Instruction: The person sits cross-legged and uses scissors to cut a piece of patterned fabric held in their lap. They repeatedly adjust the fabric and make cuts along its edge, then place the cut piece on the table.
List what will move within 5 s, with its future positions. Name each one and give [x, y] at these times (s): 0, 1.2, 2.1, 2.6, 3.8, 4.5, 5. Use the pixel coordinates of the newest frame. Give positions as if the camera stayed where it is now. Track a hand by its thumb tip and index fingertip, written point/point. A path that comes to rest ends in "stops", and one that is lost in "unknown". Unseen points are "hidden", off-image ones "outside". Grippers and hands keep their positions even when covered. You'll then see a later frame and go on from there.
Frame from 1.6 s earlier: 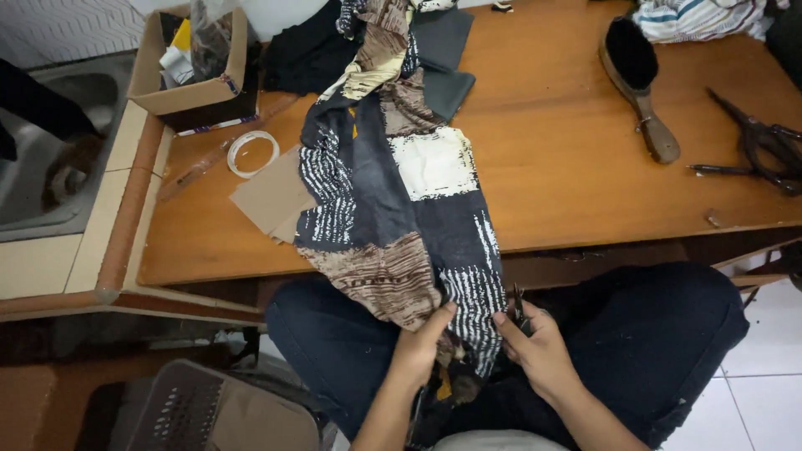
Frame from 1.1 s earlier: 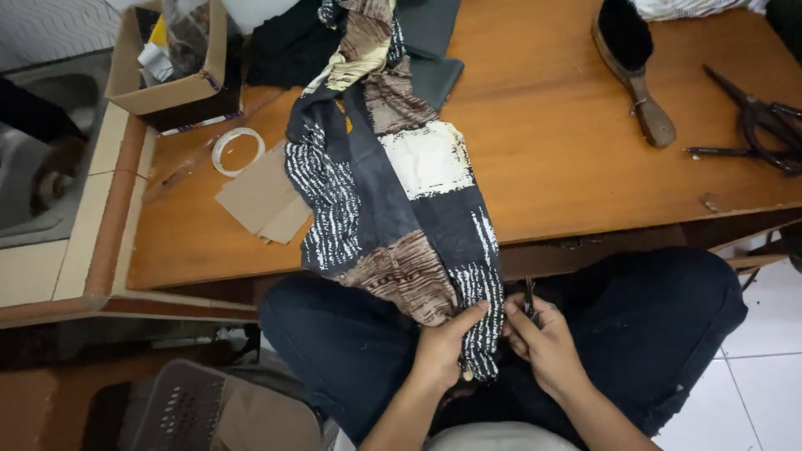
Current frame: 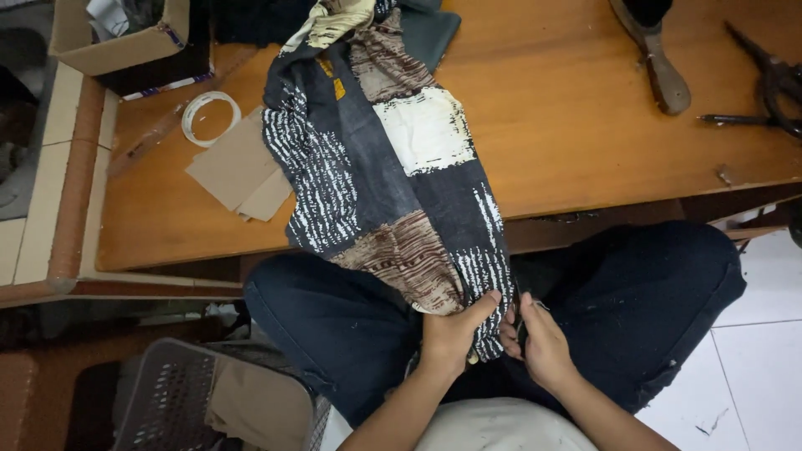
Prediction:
small black thread snips: [520, 319] [521, 318] [517, 305] [518, 306] [520, 303] [514, 291] [518, 295]
right hand: [525, 293]/[508, 324] [526, 290]/[513, 322] [524, 276]/[503, 307] [525, 278]/[508, 305] [527, 277]/[515, 307] [521, 265]/[499, 297] [526, 270]/[514, 298]

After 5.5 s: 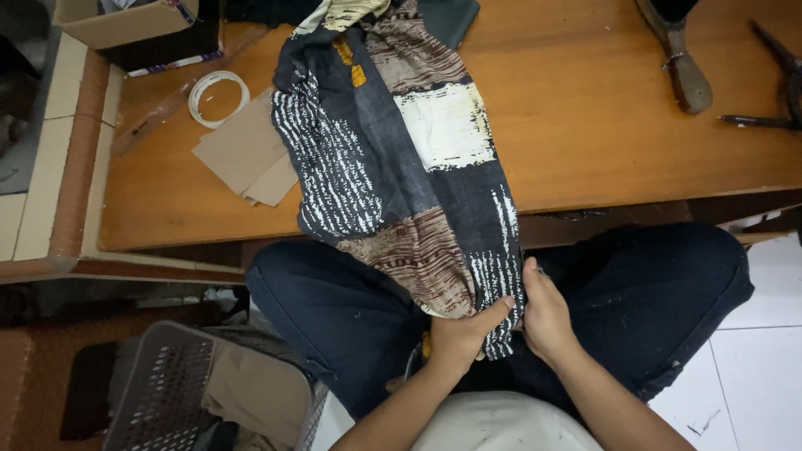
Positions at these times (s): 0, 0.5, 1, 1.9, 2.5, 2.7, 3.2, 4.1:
small black thread snips: [523, 283] [522, 281] [522, 276] [521, 270] [521, 263] [520, 263] hidden hidden
right hand: [531, 259]/[501, 271] [532, 259]/[501, 266] [531, 253]/[501, 260] [529, 247]/[498, 250] [532, 243]/[500, 249] [528, 244]/[494, 242] [526, 236]/[485, 242] [524, 235]/[485, 242]

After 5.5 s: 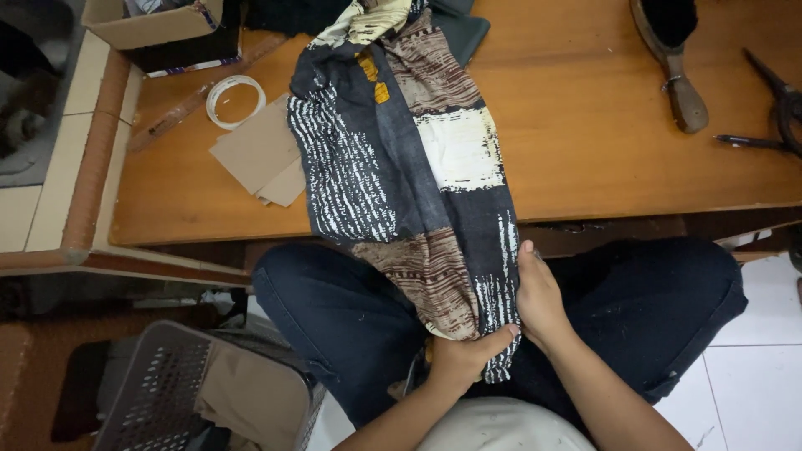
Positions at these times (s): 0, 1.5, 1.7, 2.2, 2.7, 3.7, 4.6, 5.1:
patterned patchwork fabric: [411, 190] [411, 197] [410, 198] [411, 201] [411, 205] [412, 213] stops
left hand: [511, 328]/[477, 290] [513, 336]/[475, 293] [512, 337]/[477, 294] [513, 342]/[477, 296] [510, 347]/[473, 302] [510, 358]/[471, 309] [509, 364]/[467, 317] [510, 368]/[467, 314]
right hand: [528, 239]/[492, 244] [526, 236]/[496, 246] [526, 235]/[494, 245] [525, 238]/[490, 249] [521, 237]/[490, 245] [520, 238]/[489, 249] [517, 236]/[487, 243] [513, 232]/[482, 245]

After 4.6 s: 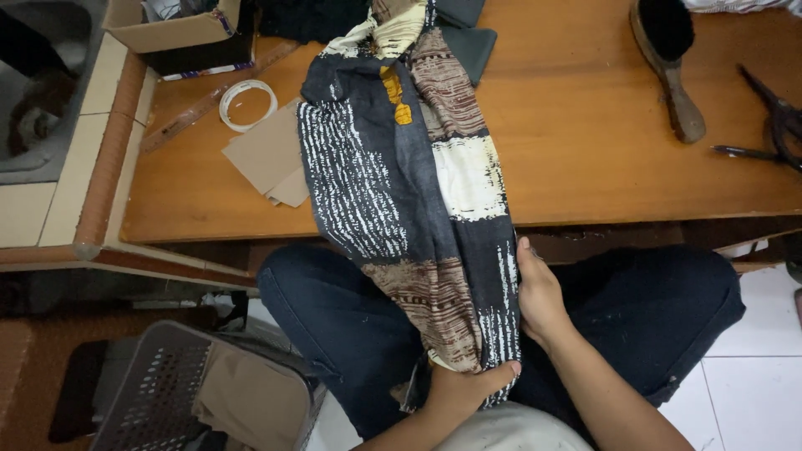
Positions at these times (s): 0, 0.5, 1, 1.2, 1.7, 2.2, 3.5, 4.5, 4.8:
patterned patchwork fabric: [420, 218] [419, 221] [421, 220] [428, 215] [427, 199] [424, 204] [409, 206] [422, 172] [433, 187]
small black thread snips: hidden hidden [532, 283] [540, 328] [558, 337] [548, 326] [563, 378] [596, 333] [607, 344]
left hand: [514, 363]/[472, 318] [516, 367]/[472, 315] [513, 365]/[478, 318] [511, 359]/[472, 309] [504, 342]/[455, 319] [483, 332]/[472, 346] [457, 334]/[411, 282] unknown
right hand: [523, 238]/[494, 245] [519, 234]/[488, 247] [521, 286]/[508, 300] [517, 333]/[506, 328] [540, 333]/[529, 331] [531, 320]/[521, 321] [566, 362]/[528, 355] [542, 325]/[553, 330] [555, 333]/[599, 361]

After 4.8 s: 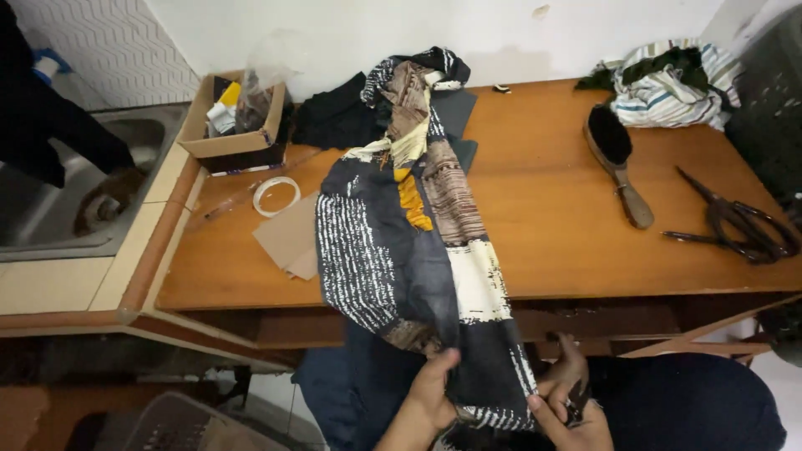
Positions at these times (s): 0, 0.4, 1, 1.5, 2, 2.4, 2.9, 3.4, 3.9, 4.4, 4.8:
patterned patchwork fabric: [420, 263] [416, 250] [411, 224] [409, 225] [412, 233] [428, 253] stops
small black thread snips: [576, 406] [561, 393] [540, 344] [521, 305] [538, 307] [535, 354] [527, 368] [532, 374] [531, 371] stops
left hand: [457, 349]/[477, 337] [487, 321]/[475, 305] [497, 295]/[484, 283] [493, 291]/[473, 277] [500, 298]/[487, 289] [511, 326]/[497, 312] [516, 337]/[498, 317] [520, 341]/[505, 322] stops
right hand: [530, 396]/[570, 423] [520, 393]/[552, 409] [538, 345]/[525, 357] [531, 299]/[514, 323] [547, 296]/[526, 320] [545, 347]/[519, 358] [536, 355]/[511, 348] [534, 368]/[514, 364] [534, 357]/[526, 397] [542, 364]/[534, 408] [540, 355]/[533, 402]

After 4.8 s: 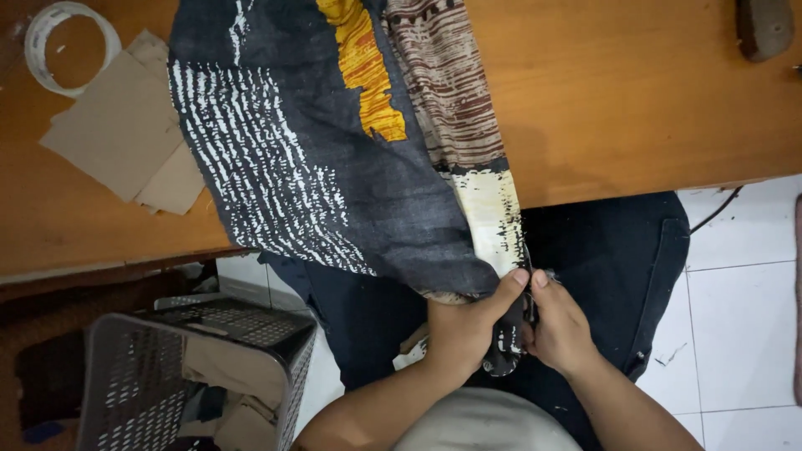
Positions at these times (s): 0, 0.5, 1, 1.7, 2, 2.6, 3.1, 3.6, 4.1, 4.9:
small black thread snips: [530, 286] [527, 282] [525, 273] [522, 269] [515, 269] [518, 258] [517, 259] [515, 257] [516, 257] [520, 253]
left hand: [519, 275]/[498, 241] [517, 274]/[495, 239] [517, 276]/[502, 244] [517, 275]/[496, 238] [501, 271]/[490, 247] [509, 274]/[487, 241] [512, 275]/[495, 245] [513, 277]/[495, 242] stops
right hand: [536, 269]/[524, 326] [535, 269]/[517, 308] [534, 258]/[494, 266] [529, 253]/[483, 267] [524, 254]/[502, 302] [530, 250]/[499, 262] [526, 247]/[498, 255] [523, 244]/[482, 256] [523, 242]/[476, 249] [531, 240]/[500, 257]

